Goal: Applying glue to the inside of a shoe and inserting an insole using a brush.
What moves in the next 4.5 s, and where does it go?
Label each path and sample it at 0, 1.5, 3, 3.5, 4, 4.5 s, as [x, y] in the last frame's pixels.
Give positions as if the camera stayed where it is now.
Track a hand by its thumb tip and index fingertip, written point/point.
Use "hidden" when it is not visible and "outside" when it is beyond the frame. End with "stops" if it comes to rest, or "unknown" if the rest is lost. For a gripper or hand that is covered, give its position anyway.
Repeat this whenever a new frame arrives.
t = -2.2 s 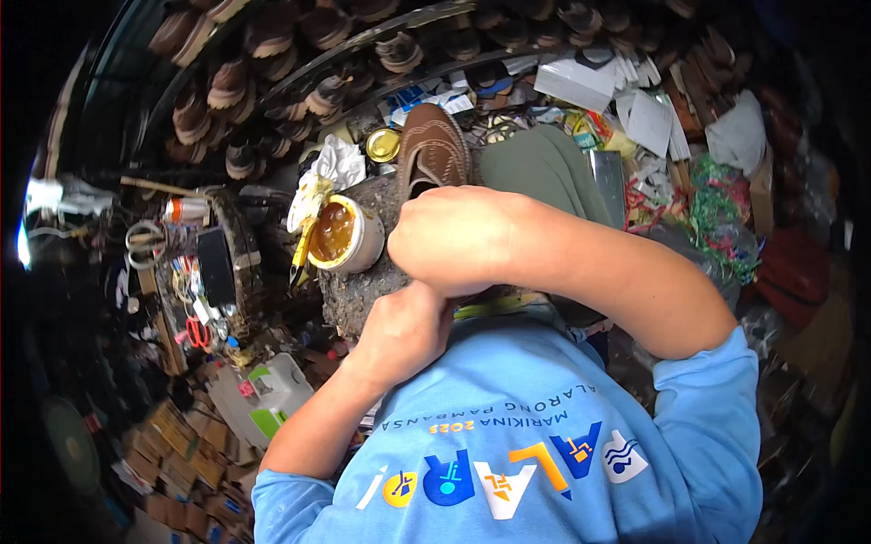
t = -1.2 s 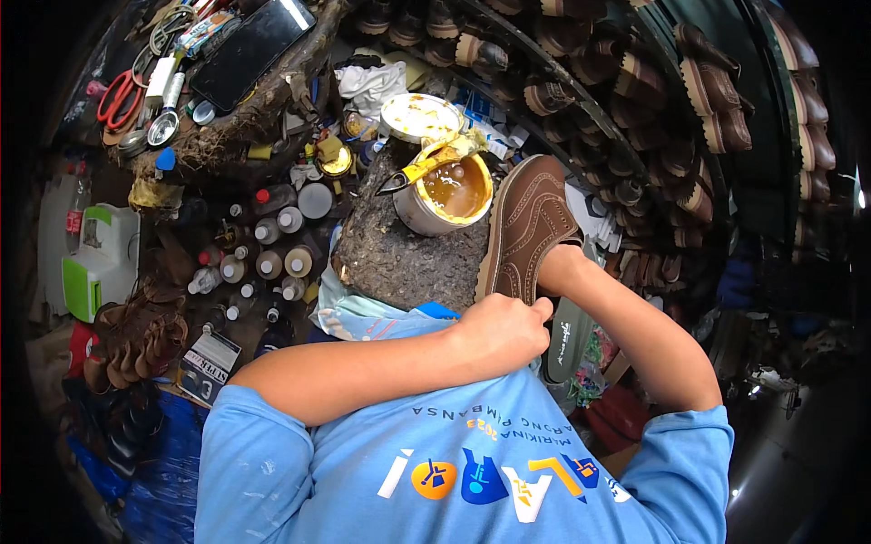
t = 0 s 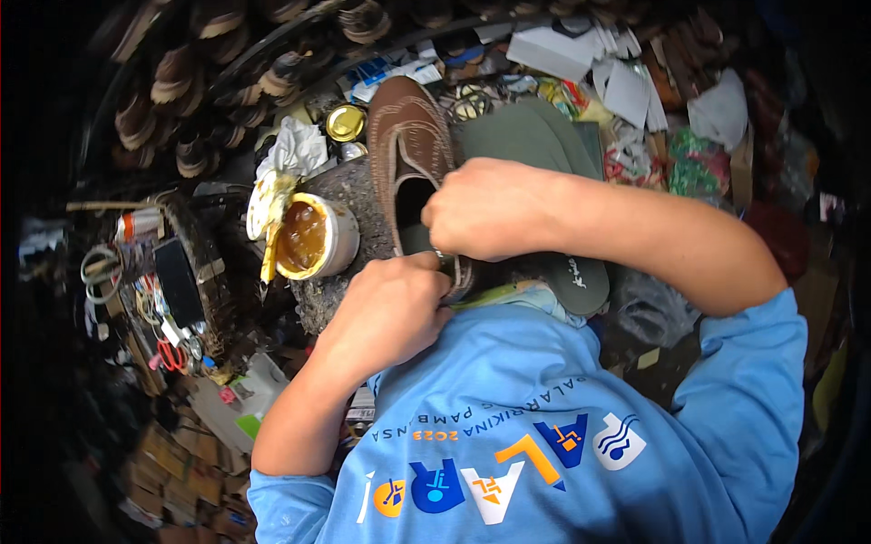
brown leather brogue shoe: [412, 177] [409, 210] [432, 210] [418, 207] stops
yellow-handled glue brush: [274, 228] [274, 228] [275, 237] [214, 321] [78, 383] [153, 303]
dark green insole with white lettering: [419, 241] [438, 262] [450, 253] [444, 245] [458, 240] [449, 242]
left hand: [442, 315]/[425, 303] [466, 337]/[461, 302] [239, 235]/[243, 242] [160, 312]/[177, 322] [79, 431]/[75, 416] [124, 339]/[135, 342]
right hand: [461, 239]/[467, 232] [445, 204]/[426, 186] [453, 180]/[430, 181] [446, 169]/[416, 170] [461, 166]/[434, 170] [451, 166]/[426, 170]

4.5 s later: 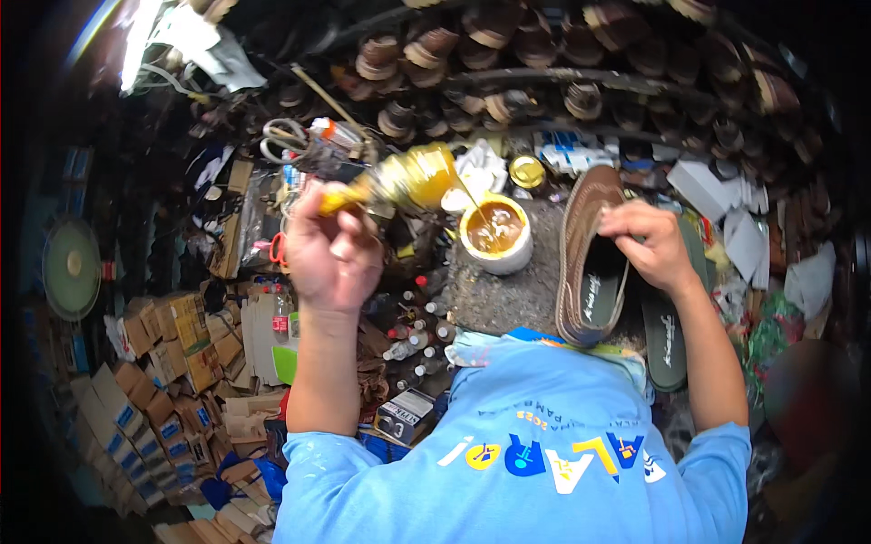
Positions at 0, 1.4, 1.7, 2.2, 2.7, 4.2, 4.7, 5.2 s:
yellow-handled glue brush: [374, 188] [595, 265] [593, 271] [593, 271] [597, 302] [592, 278] [585, 283] [580, 288]
left hand: [315, 191]/[337, 199] [589, 279]/[595, 270] [582, 284]/[591, 277] [582, 301]/[592, 291] [586, 311]/[589, 306] [582, 283]/[588, 272] [579, 280]/[587, 275] [570, 299]/[584, 293]
right hand: [621, 239]/[607, 233] [629, 250]/[598, 232] [625, 249]/[596, 233] [617, 247]/[589, 232] [618, 251]/[590, 234] [629, 253]/[601, 238] [632, 254]/[605, 242] [624, 254]/[598, 240]

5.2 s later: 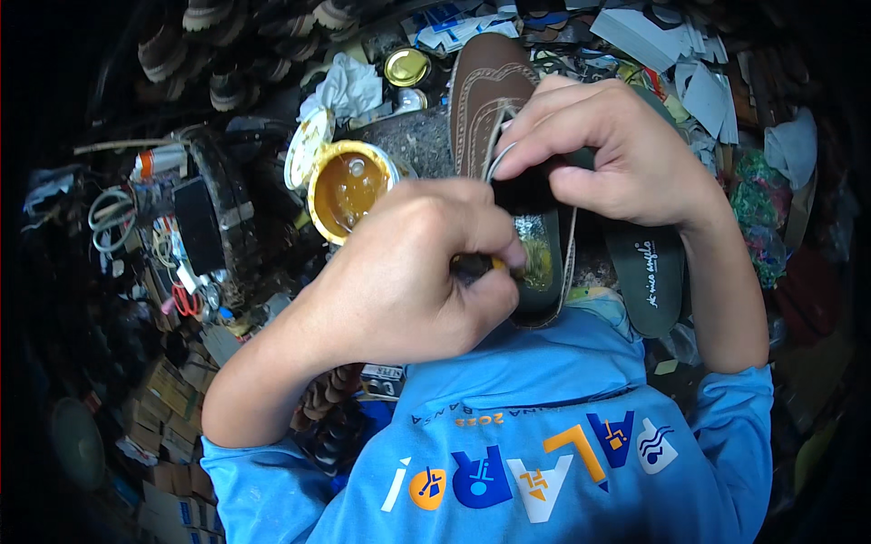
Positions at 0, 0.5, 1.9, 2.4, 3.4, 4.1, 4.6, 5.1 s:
yellow-handled glue brush: [498, 262] [516, 307] [518, 253] [543, 260] [522, 248] [516, 228] [518, 239] [521, 254]
dark green insole with white lettering: [536, 252] [542, 271] [532, 262] [529, 253] [533, 248] [533, 262] stops
left hand: [487, 286]/[508, 269] [473, 316]/[509, 307] [489, 314]/[522, 291] [512, 309]/[534, 288] [504, 267]/[509, 271] [503, 222]/[491, 231] [516, 296]/[523, 286] [442, 337]/[486, 302]
right hand: [563, 177]/[511, 166] [554, 200]/[503, 191] [535, 175]/[482, 169] [539, 172]/[482, 166] [555, 174]/[493, 171] [561, 180]/[501, 173] [572, 175]/[512, 170] [551, 168]/[498, 166]

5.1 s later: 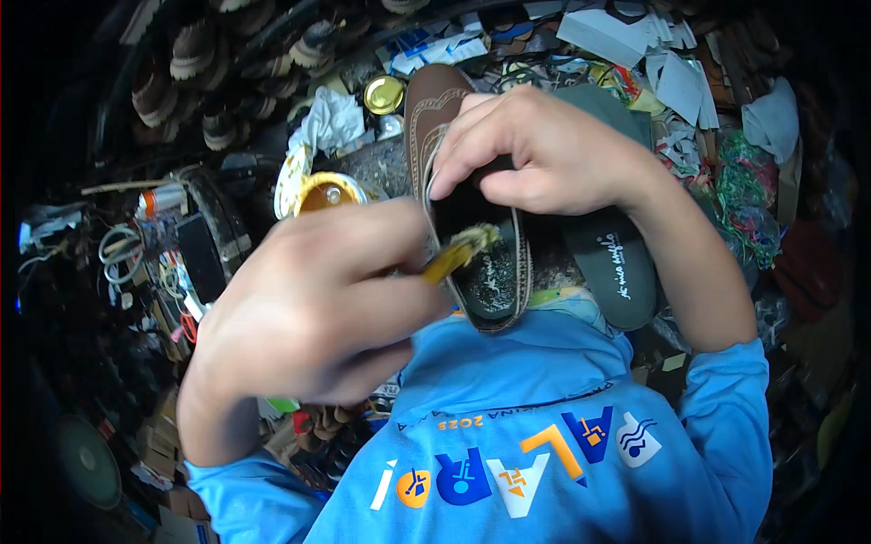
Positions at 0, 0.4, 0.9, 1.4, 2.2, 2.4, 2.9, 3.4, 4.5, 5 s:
brown leather brogue shoe: [467, 197] [469, 195] [408, 176] hidden hidden hidden hidden hidden hidden hidden
yellow-handled glue brush: [444, 264] [266, 220] [301, 238] stops
brown leather brogue shoe: hidden hidden hidden hidden hidden hidden hidden [451, 204] [467, 202] [471, 215]
dark green insole with white lettering: [486, 269] [488, 260] [410, 293] hidden hidden hidden hidden hidden hidden hidden
left hand: [398, 343]/[428, 309] [261, 271]/[246, 256] [490, 355]/[396, 347] unknown
right hand: [492, 182]/[442, 188] [511, 166]/[453, 168] [429, 225]/[346, 224] [495, 489]/outside [702, 223]/[726, 235] [684, 222]/[718, 237] [677, 156]/[679, 97] [483, 218]/[427, 147] [567, 226]/[604, 152] [498, 204]/[489, 175]

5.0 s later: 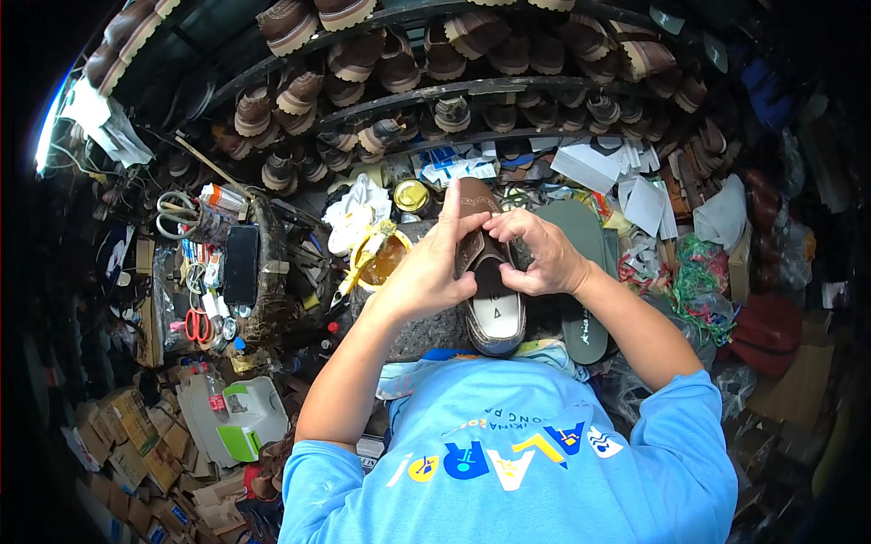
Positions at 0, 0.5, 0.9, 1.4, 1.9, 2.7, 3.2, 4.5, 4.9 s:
yellow-handled glue brush: [358, 265] [358, 265] [358, 265] [358, 265] [358, 265] [312, 256] [336, 268] hidden hidden
left hand: [470, 275]/[446, 176] [475, 275]/[487, 192] [465, 242]/[474, 211] [457, 253]/[465, 217] [355, 262]/[345, 234] [291, 257]/[293, 261] [308, 266]/[310, 276] [488, 285]/[483, 283] [482, 273]/[477, 275]
right hand: [503, 268]/[504, 240] [505, 261]/[503, 236] [504, 251]/[491, 242] [496, 254]/[474, 247] [491, 238]/[461, 239] [511, 245]/[470, 236] [511, 248]/[471, 236] [507, 245]/[460, 238] [507, 242]/[464, 239]

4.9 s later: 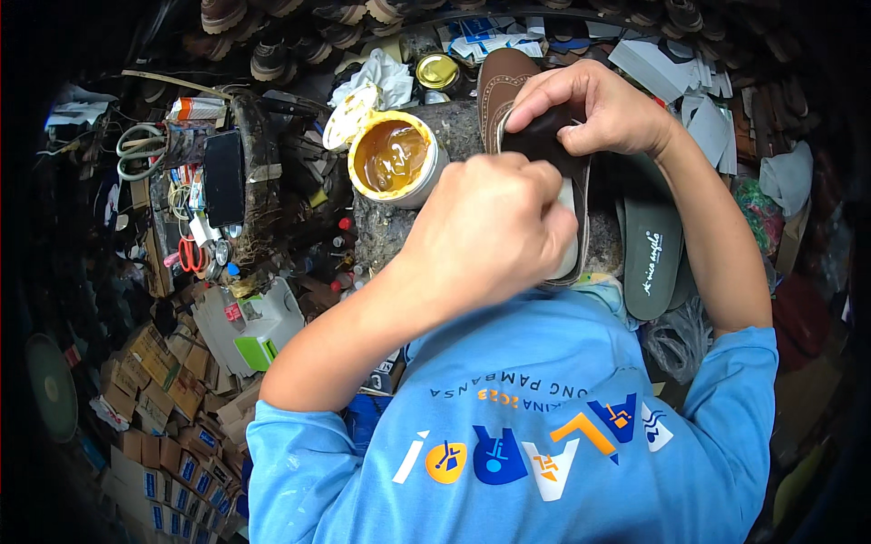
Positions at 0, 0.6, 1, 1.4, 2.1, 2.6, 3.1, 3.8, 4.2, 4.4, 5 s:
yellow-handled glue brush: hidden [554, 224] [554, 228] [555, 231] [556, 238] [560, 210] [564, 184] [565, 190] [564, 176] [563, 169] hidden
brown leather brogue shoe: [536, 160] [538, 167] [538, 166] [541, 159] [534, 159] [549, 161] [548, 155] [543, 155] [547, 157] [547, 156] [558, 167]
left hand: [541, 188]/[532, 190] [541, 232]/[538, 226] [534, 232]/[529, 234] [550, 189]/[539, 190] [525, 243]/[552, 234] [507, 212]/[528, 207] [537, 244]/[551, 226] [540, 239]/[532, 235] [529, 187]/[519, 186] [536, 215]/[533, 210] [518, 158]/[510, 159]
right hand: [574, 146]/[513, 132] [574, 151]/[517, 136] [572, 151]/[514, 131] [578, 149]/[521, 130] [567, 156]/[520, 142] [552, 154]/[502, 136] [574, 142]/[528, 117] [563, 142]/[512, 115] [550, 141]/[500, 111] [547, 143]/[500, 116] [539, 143]/[498, 112]

